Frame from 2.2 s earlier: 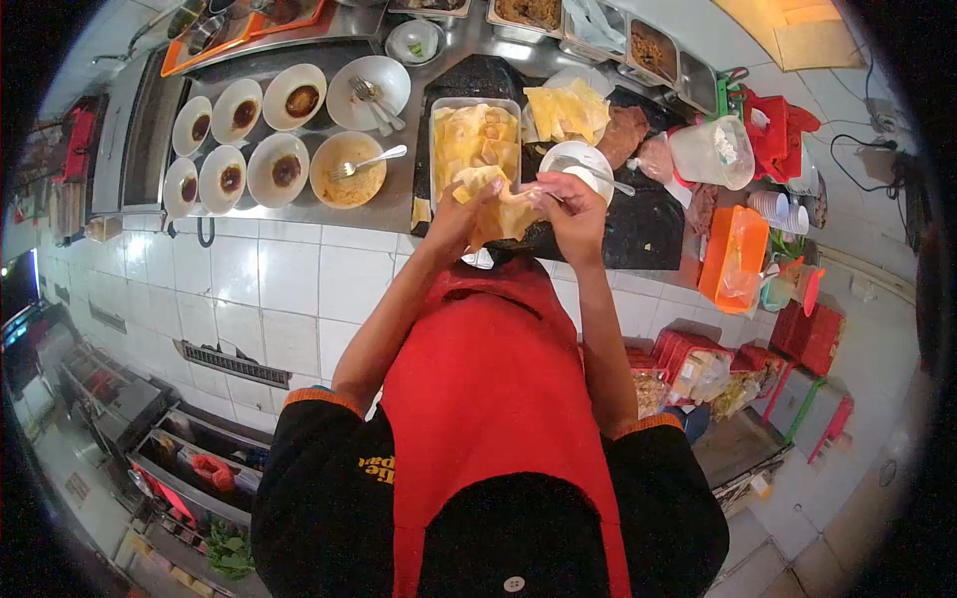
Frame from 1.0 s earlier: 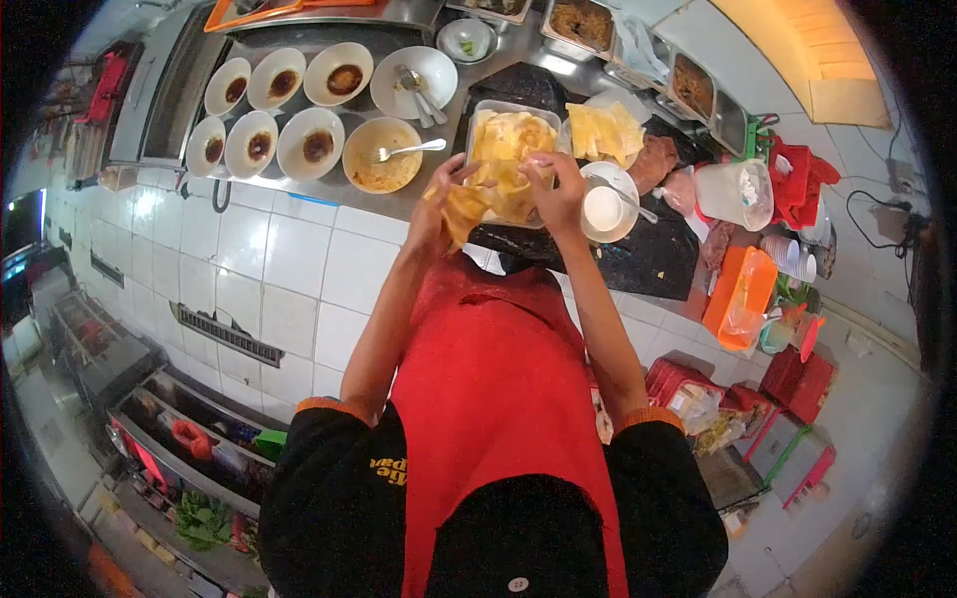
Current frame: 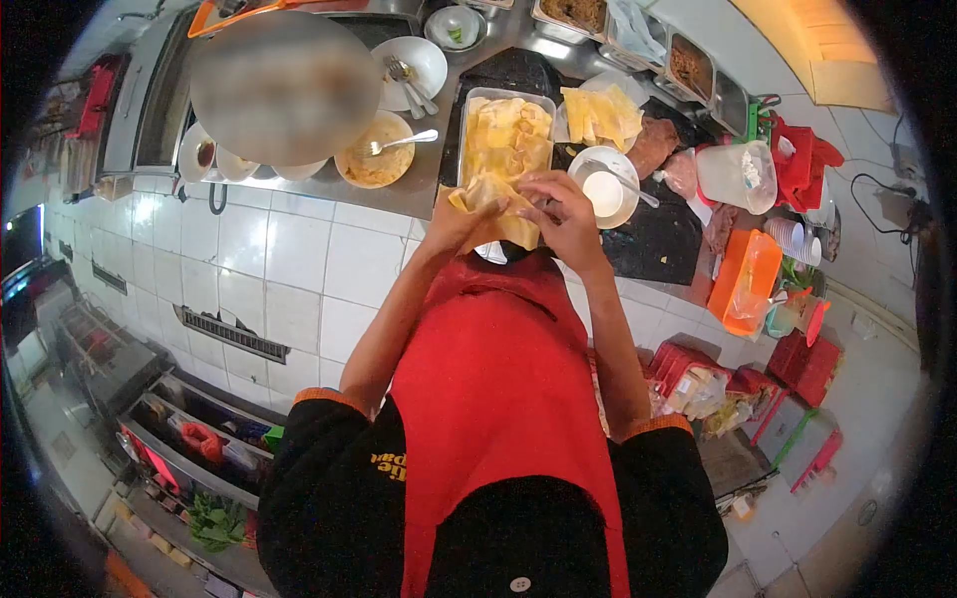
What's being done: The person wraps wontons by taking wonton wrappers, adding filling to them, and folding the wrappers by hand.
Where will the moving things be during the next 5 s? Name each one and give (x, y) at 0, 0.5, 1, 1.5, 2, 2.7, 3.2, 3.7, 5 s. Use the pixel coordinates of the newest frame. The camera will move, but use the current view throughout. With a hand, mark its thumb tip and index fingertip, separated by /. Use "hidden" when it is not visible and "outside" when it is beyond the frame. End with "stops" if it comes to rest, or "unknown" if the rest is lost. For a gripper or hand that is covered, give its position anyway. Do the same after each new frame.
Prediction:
small bunch of yellow wonton wrappers: (490, 209) (495, 204) (502, 207) (437, 224) (446, 218) (513, 215) (510, 203) (518, 212) (419, 223)
yellow folded wonton: hidden hidden (524, 208) (546, 193) (497, 184) hidden hidden hidden hidden
yellow folded wonton: hidden hidden hidden hidden hidden hidden hidden (535, 205) (492, 122)
left hand: (505, 201)/(499, 194) (507, 193)/(502, 186) (510, 193)/(510, 184) (419, 175)/(437, 173) (420, 174)/(444, 167) (507, 174)/(525, 171) (525, 197)/(515, 190) (536, 207)/(531, 198) (398, 183)/(420, 173)
right hand: (521, 212)/(525, 188) (526, 208)/(528, 186) (530, 191)/(536, 169) (550, 182)/(553, 168) (510, 196)/(508, 185) (529, 221)/(536, 208) (593, 220)/(604, 201) (541, 215)/(543, 189) (496, 112)/(494, 99)

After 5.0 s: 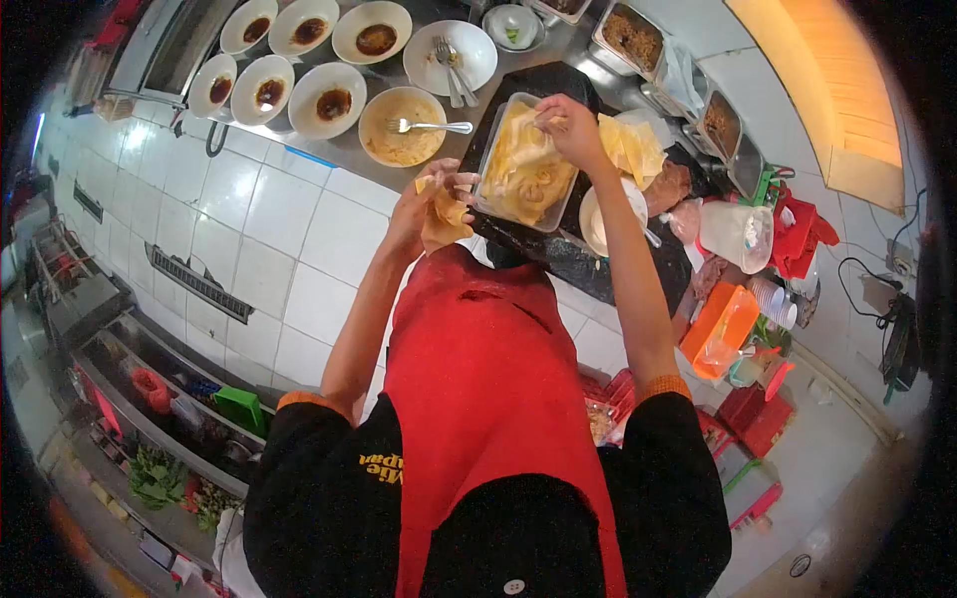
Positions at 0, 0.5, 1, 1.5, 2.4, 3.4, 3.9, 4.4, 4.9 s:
small bunch of yellow wonton wrappers: (444, 215) (473, 193) (521, 194) (521, 198) (529, 213) hidden hidden hidden hidden
left hand: (433, 170)/(455, 165) (449, 150)/(477, 122) (526, 190)/(527, 165) (529, 194)/(529, 186) (519, 207)/(521, 197) (534, 178)/(534, 170) (631, 173)/(630, 163) (624, 162)/(626, 147) (628, 159)/(638, 145)
right hand: (539, 123)/(541, 109) (536, 135)/(538, 119) (541, 190)/(554, 175) (537, 208)/(541, 171) (537, 211)/(539, 192) (639, 166)/(650, 155) (634, 160)/(643, 156) (703, 170)/(711, 167) (702, 160)/(710, 155)

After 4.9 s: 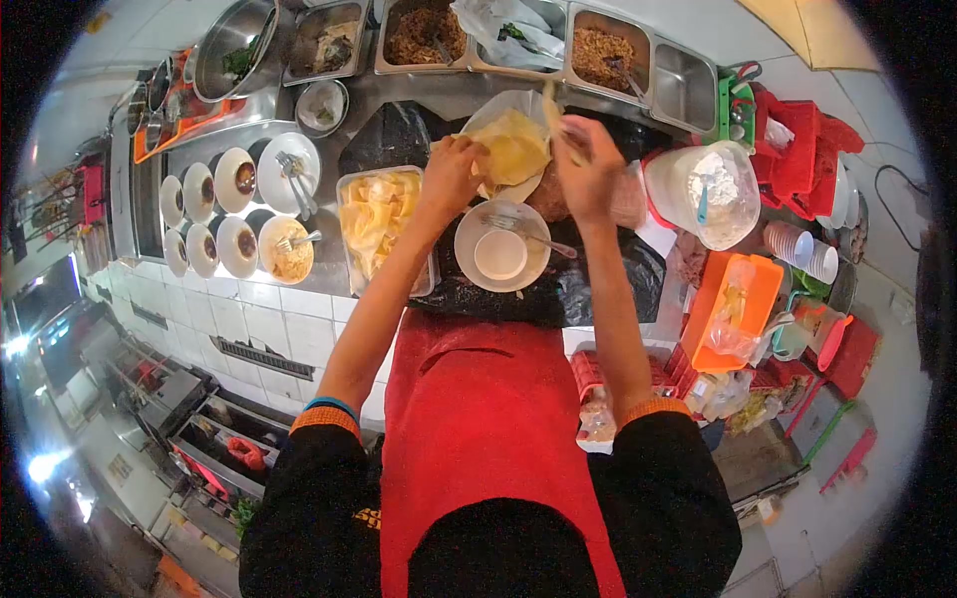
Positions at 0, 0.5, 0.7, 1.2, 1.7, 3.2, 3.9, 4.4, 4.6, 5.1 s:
large stack of yellow wonton wrappers: (511, 149) (493, 146) (492, 145) (490, 149) (498, 139) (446, 239) (447, 236) (460, 199) (460, 181) (449, 165)
left hand: (482, 176)/(485, 154) (465, 191)/(464, 181) (461, 192)/(464, 180) (451, 191)/(453, 177) (455, 146)/(502, 134) (408, 168)/(463, 177) (427, 179)/(472, 187) (434, 171)/(471, 166) (423, 174)/(457, 167) (428, 173)/(453, 162)
right hand: (558, 136)/(568, 120) (502, 178)/(487, 159) (502, 178)/(488, 163) (518, 146)/(501, 119) (487, 173)/(498, 130) (474, 236)/(426, 216) (473, 262)/(429, 236) (499, 240)/(467, 210) (540, 201)/(518, 149) (556, 156)/(569, 126)

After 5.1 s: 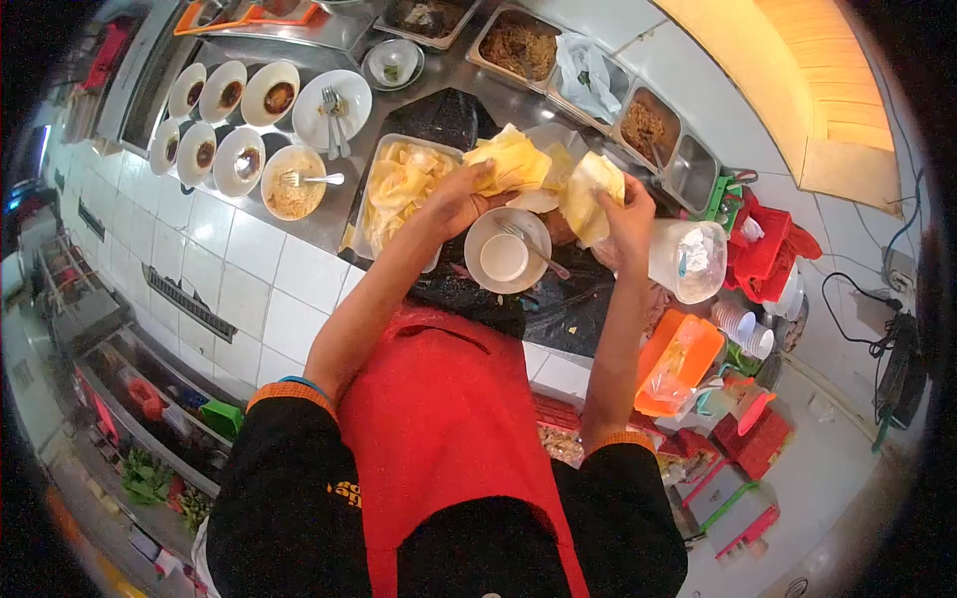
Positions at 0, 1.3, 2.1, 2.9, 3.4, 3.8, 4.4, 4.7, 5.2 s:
large stack of yellow wonton wrappers: (508, 161) (501, 216) (456, 213) (376, 238) (347, 259) (349, 264) (315, 266) (295, 256) (316, 242)
yellow folded wonton: hidden hidden hidden hidden hidden (369, 263) (402, 226) (388, 191) hidden
left hand: (491, 161)/(508, 161) (467, 133)/(530, 158) (472, 196)/(483, 183) (397, 230)/(399, 208) (366, 248)/(376, 223) (355, 235)/(373, 218) (300, 230)/(328, 226) (264, 229)/(301, 203) (282, 218)/(314, 188)
right hand: (596, 189)/(611, 171) (520, 220)/(522, 162) (483, 205)/(498, 177) (420, 281)/(430, 244) (378, 269)/(377, 235) (380, 254)/(388, 233) (407, 224)/(415, 205) (393, 191)/(397, 170) (336, 234)/(342, 219)

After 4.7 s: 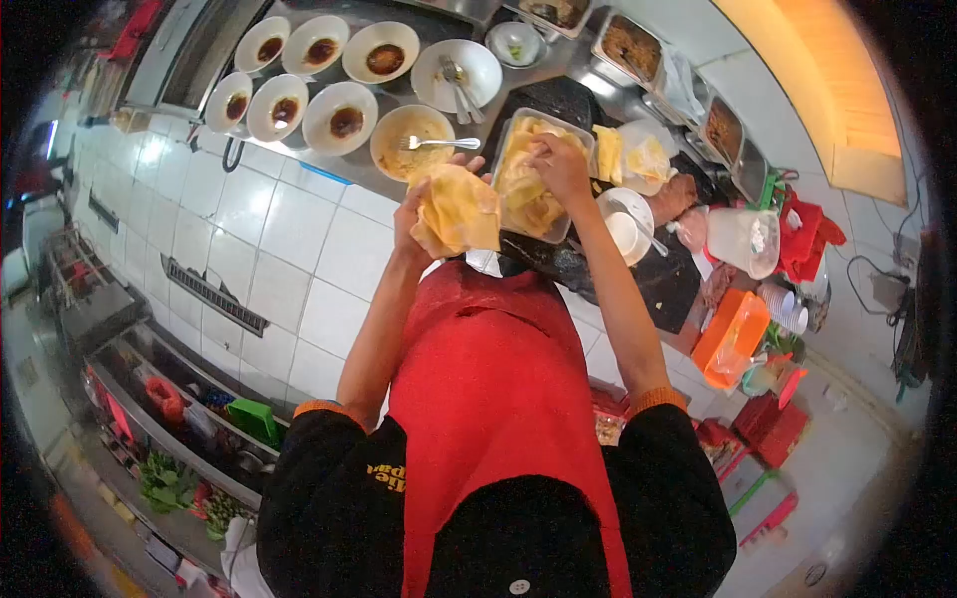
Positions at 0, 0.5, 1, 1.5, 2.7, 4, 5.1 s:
large stack of yellow wonton wrappers: (456, 209) (488, 195) (496, 208) (510, 212) (481, 222) (536, 225) (533, 218)
yellow folded wonton: hidden hidden (519, 197) (527, 199) (522, 203) (551, 174) hidden
left hand: (424, 175)/(464, 156) (449, 166)/(480, 142) (509, 180)/(507, 177) (531, 203)/(524, 189) (485, 184)/(492, 179) (521, 184)/(549, 189) (556, 217)/(545, 199)
right hand: (531, 161)/(537, 142) (517, 188)/(526, 173) (542, 206)/(546, 178) (533, 214)/(535, 181) (542, 198)/(543, 183) (563, 221)/(576, 206) (607, 245)/(623, 228)

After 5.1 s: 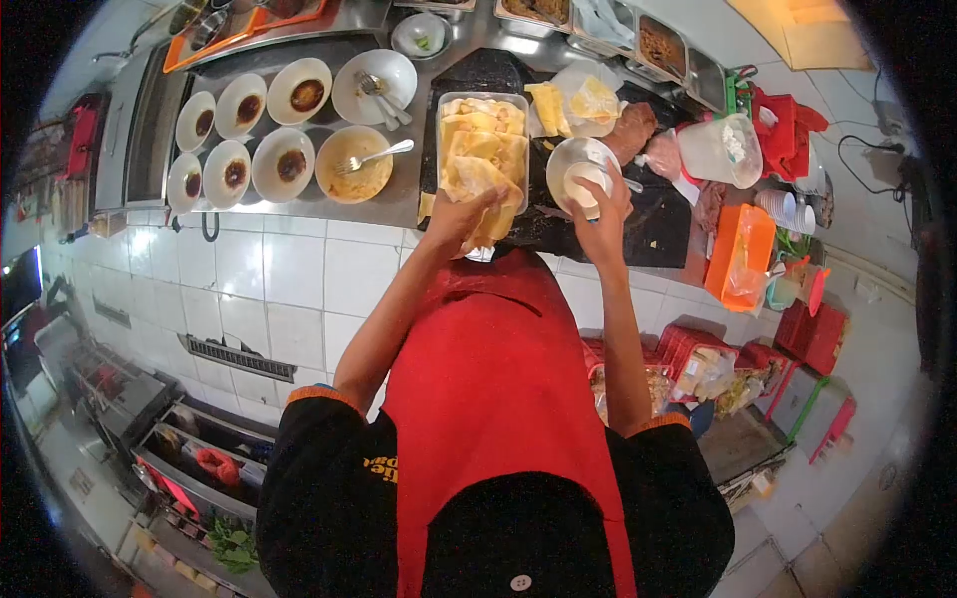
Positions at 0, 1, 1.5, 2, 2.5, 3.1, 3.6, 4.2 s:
large stack of yellow wonton wrappers: (480, 197) (470, 215) (388, 246) (391, 245) (407, 228) (433, 209) (448, 211) (444, 211)
yellow folded wonton: hidden (480, 195) (477, 178) (458, 183) (461, 175) hidden hidden hidden
left hand: (501, 190)/(488, 175) (476, 196)/(470, 184) (362, 212)/(381, 207) (358, 218)/(379, 196) (374, 204)/(402, 177) (447, 189)/(446, 179) (462, 193)/(451, 185) (443, 184)/(451, 180)
right hand: (567, 200)/(578, 178) (491, 197)/(492, 169) (490, 174)/(490, 160) (455, 211)/(454, 196) (455, 209)/(455, 193) (464, 198)/(467, 179) (464, 211)/(457, 178) (462, 187)/(466, 146)

